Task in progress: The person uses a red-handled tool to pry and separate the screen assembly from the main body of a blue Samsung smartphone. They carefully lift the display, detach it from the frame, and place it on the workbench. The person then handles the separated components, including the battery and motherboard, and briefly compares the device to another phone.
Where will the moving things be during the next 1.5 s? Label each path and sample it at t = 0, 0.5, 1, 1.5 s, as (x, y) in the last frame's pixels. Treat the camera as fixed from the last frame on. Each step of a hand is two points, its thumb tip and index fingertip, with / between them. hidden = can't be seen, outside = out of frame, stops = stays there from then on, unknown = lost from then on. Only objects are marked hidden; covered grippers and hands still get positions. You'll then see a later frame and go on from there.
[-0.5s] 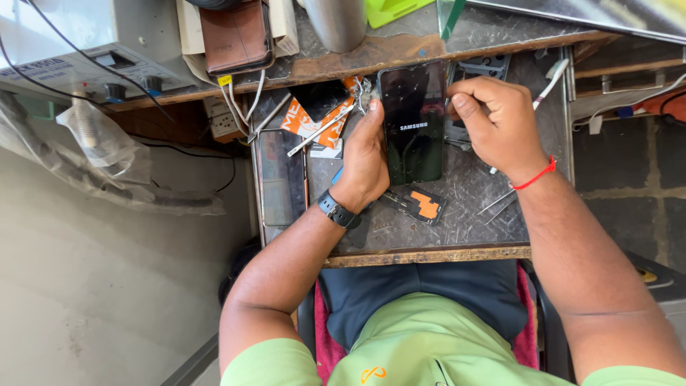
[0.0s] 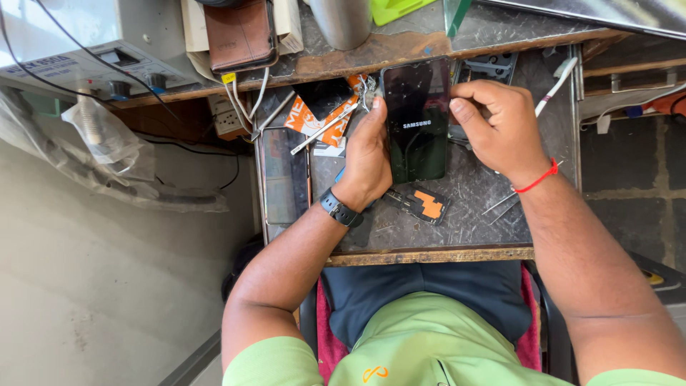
right hand: (454, 99)/(452, 97) (453, 102)/(450, 99) (452, 102)/(452, 100) (468, 94)/(462, 87)

